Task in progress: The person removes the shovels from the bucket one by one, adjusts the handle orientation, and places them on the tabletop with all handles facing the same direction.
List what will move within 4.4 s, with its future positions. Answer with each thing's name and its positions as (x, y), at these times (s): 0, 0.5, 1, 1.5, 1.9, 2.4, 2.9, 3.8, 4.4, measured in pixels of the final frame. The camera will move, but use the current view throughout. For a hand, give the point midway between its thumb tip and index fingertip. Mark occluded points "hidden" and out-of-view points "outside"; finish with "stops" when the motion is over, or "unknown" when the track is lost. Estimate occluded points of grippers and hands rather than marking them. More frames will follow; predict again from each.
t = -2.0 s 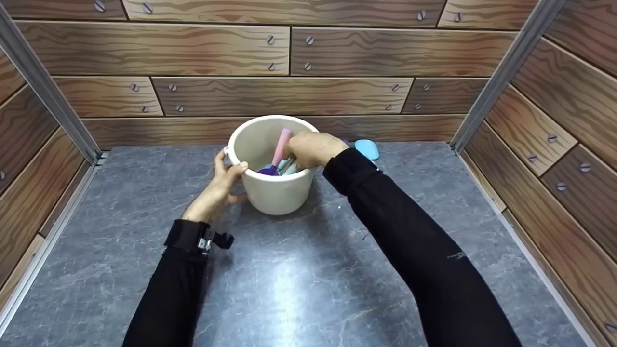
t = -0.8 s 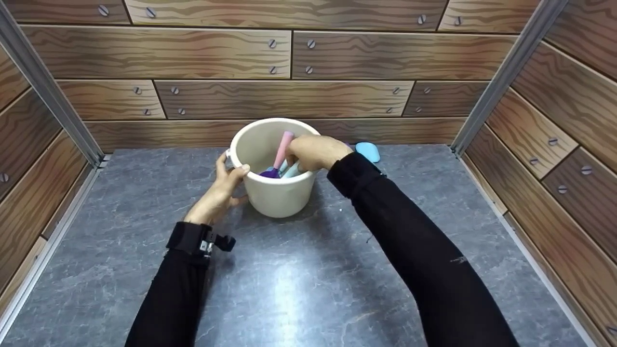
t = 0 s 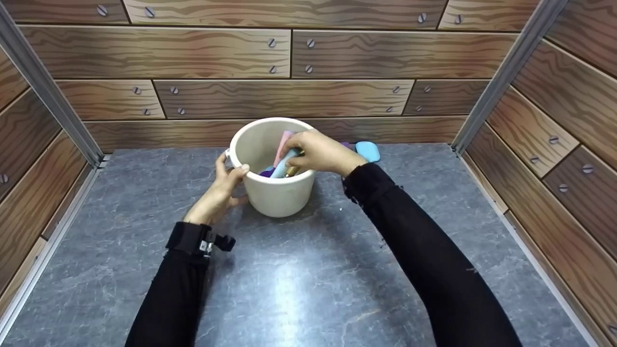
light blue square-blade toy shovel: (280, 171) (276, 168) (280, 159) (287, 146) (300, 136) (316, 123) (333, 114) (368, 116) (385, 123)
right hand: (294, 168) (294, 160) (302, 150) (316, 140) (330, 131) (347, 121) (366, 114) (396, 118) (411, 126)

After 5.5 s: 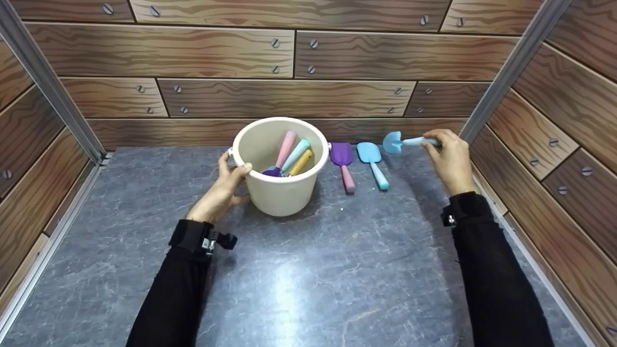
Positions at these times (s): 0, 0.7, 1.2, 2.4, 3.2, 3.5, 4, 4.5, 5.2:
light blue square-blade toy shovel: (409, 142) (422, 151) (418, 154) (403, 164) stops
right hand: (429, 145) (440, 154) (436, 160) (413, 177) (408, 179) (408, 170) (399, 155) (382, 140) (351, 130)

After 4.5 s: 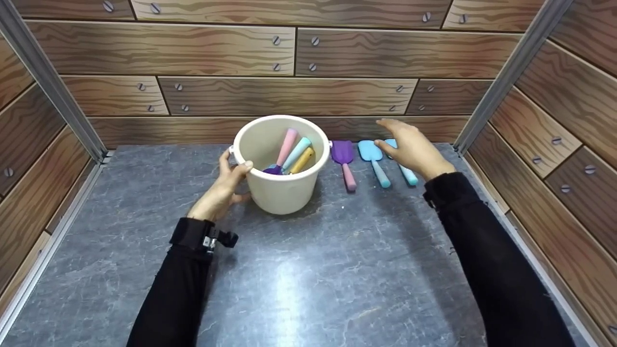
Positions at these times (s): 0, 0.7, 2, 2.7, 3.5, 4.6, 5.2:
right hand: (383, 138) (352, 128) (297, 155) (288, 178) (294, 178) (293, 171) (285, 162)

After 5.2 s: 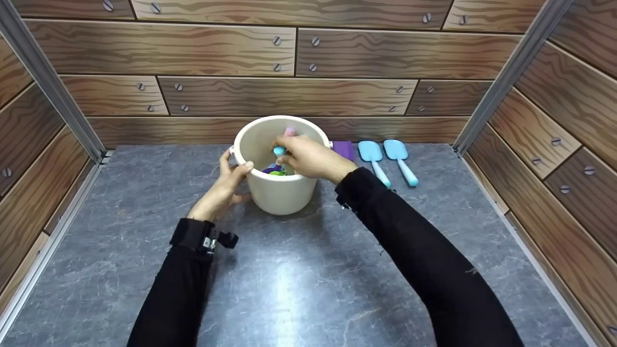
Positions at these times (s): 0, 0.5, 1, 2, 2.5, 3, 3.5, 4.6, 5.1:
light blue pointed toy trowel: (281, 157) (285, 160) (290, 158) (301, 140) (313, 126) (334, 113) (359, 106) (398, 111) (411, 115)
right hand: (286, 163) (287, 156) (291, 145) (308, 129) (323, 117) (347, 105) (374, 100) (415, 103) (430, 108)

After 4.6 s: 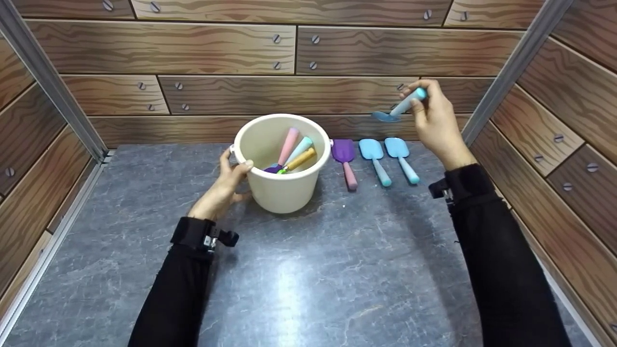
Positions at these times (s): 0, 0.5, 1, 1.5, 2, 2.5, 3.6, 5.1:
light blue pointed toy trowel: (398, 109) (411, 113) (423, 122) (428, 133) (433, 143) (437, 152) (432, 157) (430, 159)
right hand: (415, 101) (430, 105) (442, 116) (446, 126) (451, 135) (456, 143) (444, 167) (442, 171)

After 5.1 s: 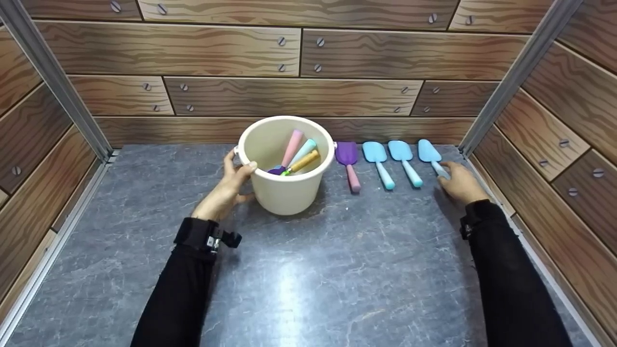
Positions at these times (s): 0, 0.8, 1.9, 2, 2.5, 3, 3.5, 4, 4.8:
right hand: (445, 174) (419, 153) (366, 133) (361, 133) (334, 143) (314, 148) (301, 159) (302, 168) (300, 173)

